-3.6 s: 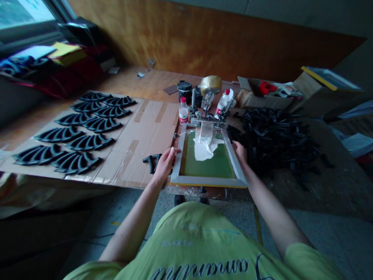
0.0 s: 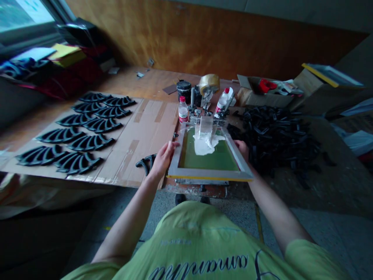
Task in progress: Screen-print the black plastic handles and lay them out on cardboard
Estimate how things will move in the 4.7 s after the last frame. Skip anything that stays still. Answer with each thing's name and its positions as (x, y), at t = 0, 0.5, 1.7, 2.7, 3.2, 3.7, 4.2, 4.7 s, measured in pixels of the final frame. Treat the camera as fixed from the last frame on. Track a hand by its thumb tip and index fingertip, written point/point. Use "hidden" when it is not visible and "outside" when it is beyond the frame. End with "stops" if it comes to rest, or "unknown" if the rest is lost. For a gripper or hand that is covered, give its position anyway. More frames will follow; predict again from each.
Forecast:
yellow-edged printing screen frame: (208, 152) (202, 156) (220, 113) (222, 107) (222, 107) (210, 147) (202, 156) (202, 156)
ink-covered squeegee: (206, 127) (204, 150) hidden hidden hidden (207, 120) (205, 146) (205, 156)
black plastic handle: hidden hidden (206, 156) (136, 169) stops
black plastic handle: hidden hidden hidden (249, 166) (203, 157) hidden hidden hidden
left hand: (171, 143)/(179, 144) (181, 160)/(179, 155) (166, 109)/(181, 111) (144, 167)/(143, 175) (161, 134)/(163, 137) (170, 133)/(181, 138) (182, 161)/(179, 154) (182, 161)/(179, 156)
right hand: (230, 143)/(224, 141) (206, 155)/(204, 155) (214, 150)/(218, 151) (246, 173)/(246, 171) (206, 159)/(201, 156) unknown

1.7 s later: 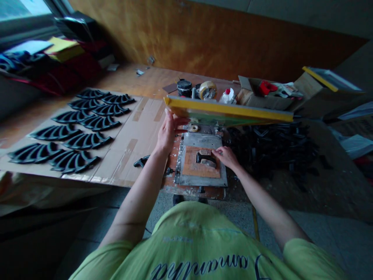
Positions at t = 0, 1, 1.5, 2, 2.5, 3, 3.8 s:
yellow-edged printing screen frame: (221, 114) (224, 108) (224, 108) (211, 148) (202, 157) (202, 157) (216, 136)
ink-covered squeegee: hidden hidden hidden (208, 121) (205, 147) (205, 157) (211, 113)
black plastic handle: (206, 157) (135, 169) stops
black plastic handle: hidden (249, 168) (203, 158) hidden hidden hidden (206, 158)
left hand: (167, 109)/(182, 111) (143, 167)/(142, 174) (161, 134)/(163, 137) (171, 134)/(181, 138) (182, 162)/(178, 155) (181, 162)/(179, 156) (171, 122)/(181, 125)
right hand: (214, 151)/(217, 153) (245, 174)/(246, 172) (205, 159)/(201, 156) unknown

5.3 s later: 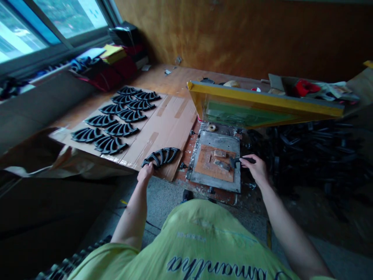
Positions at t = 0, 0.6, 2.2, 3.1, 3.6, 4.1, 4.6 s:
yellow-edged printing screen frame: (251, 109) (251, 109) (251, 109) (251, 109) (241, 111) (226, 151) (217, 158)
ink-covered squeegee: (232, 111) (232, 111) (232, 111) (232, 111) (232, 111) (232, 111) (221, 146)
black plastic handle: (174, 154) (174, 152) (173, 97) (176, 99) stops
black plastic handle: (167, 155) (165, 152) (168, 94) (172, 98) stops
black plastic handle: (161, 156) (160, 154) (165, 94) (168, 97) stops
black plastic handle: (156, 159) (151, 156) (158, 91) (164, 96) stops
black plastic handle: (148, 163) (147, 162) (158, 94) stops
black plastic handle: (242, 161) (218, 158) (221, 163) (218, 160) (218, 158) hidden hidden
left hand: (153, 162)/(152, 168) (175, 159)/(167, 156) (173, 103)/(172, 100) (173, 118)/(172, 114) (192, 105)/(194, 113) (194, 136)/(197, 138) (196, 158)/(194, 150)
right hand: (240, 158)/(243, 157) (219, 157)/(223, 158) (217, 159)/(224, 162) (218, 159)/(220, 156) (216, 161)/(217, 154) unknown

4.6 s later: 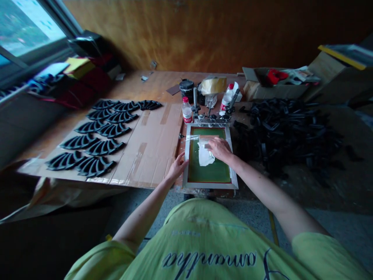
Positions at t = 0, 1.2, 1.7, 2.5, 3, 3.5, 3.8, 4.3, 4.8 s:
yellow-edged printing screen frame: (209, 156) (223, 118) (222, 107) (222, 107) (212, 154) (209, 156) (209, 156) (209, 156) (226, 106)
ink-covered squeegee: (210, 145) (209, 103) (209, 103) (209, 103) (209, 103) (209, 153) (215, 160) (209, 148) hidden
black plastic handle: hidden (213, 157) (195, 163) (176, 161) (161, 160) stops
left hand: (189, 160)/(185, 153) (174, 117)/(183, 120) (197, 160)/(200, 166) (172, 123)/(175, 129) (180, 146)/(187, 147) (188, 160)/(185, 153) (188, 160)/(186, 154) (188, 159)/(185, 152) (172, 109)/(183, 112)
right hand: (208, 149)/(208, 148) (228, 139)/(231, 139) (203, 164)/(203, 164) (207, 158)/(207, 153) (235, 142)/(232, 138) (213, 155)/(210, 155) (215, 161)/(214, 162) (210, 153)/(206, 146) (228, 141)/(230, 142)

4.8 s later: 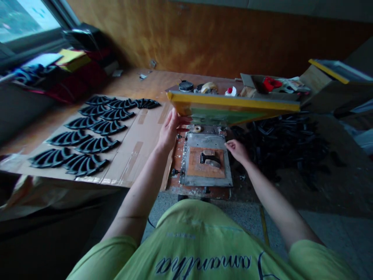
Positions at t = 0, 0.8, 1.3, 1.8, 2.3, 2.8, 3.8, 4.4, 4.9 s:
yellow-edged printing screen frame: (226, 109) (226, 108) (226, 108) (213, 151) (227, 109) stops
ink-covered squeegee: hidden hidden hidden (210, 128) (209, 155) (210, 164) hidden hidden hidden
black plastic handle: (210, 158) (149, 157) (153, 160) stops
black plastic handle: hidden (243, 166) (210, 158) hidden hidden hidden (207, 155) (144, 163) (145, 162)
black plastic handle: hidden hidden hidden hidden hidden hidden hidden (243, 150) (208, 159)
left hand: (174, 109)/(185, 112) (156, 157)/(156, 162) unknown
right hand: (226, 143)/(227, 144) (245, 166)/(237, 164) (214, 158)/(207, 155) (232, 141)/(230, 138) (210, 158)/(206, 158) (212, 163)/(206, 164) (210, 158)/(211, 159) (241, 152)/(245, 145) (215, 161)/(206, 156)

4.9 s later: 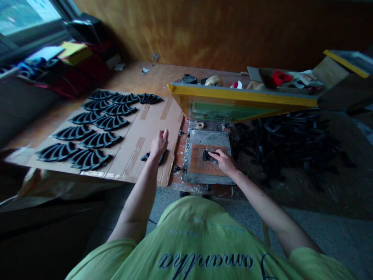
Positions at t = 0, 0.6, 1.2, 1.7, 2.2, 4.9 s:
yellow-edged printing screen frame: (234, 104) (210, 155) (208, 155) (209, 155) (232, 102) (208, 155)
ink-covered squeegee: hidden (211, 133) (217, 159) (211, 140) hidden (213, 159)
left hand: (169, 129)/(170, 132) (188, 152)/(186, 145) (189, 156)/(186, 150) (189, 154)/(185, 147) (175, 106)/(186, 109) (188, 158)/(186, 153)
right hand: (217, 159)/(208, 154) (231, 134)/(233, 124) (217, 160)/(212, 162) (210, 146)/(207, 137) (225, 146)/(228, 148) (214, 159)/(210, 160)

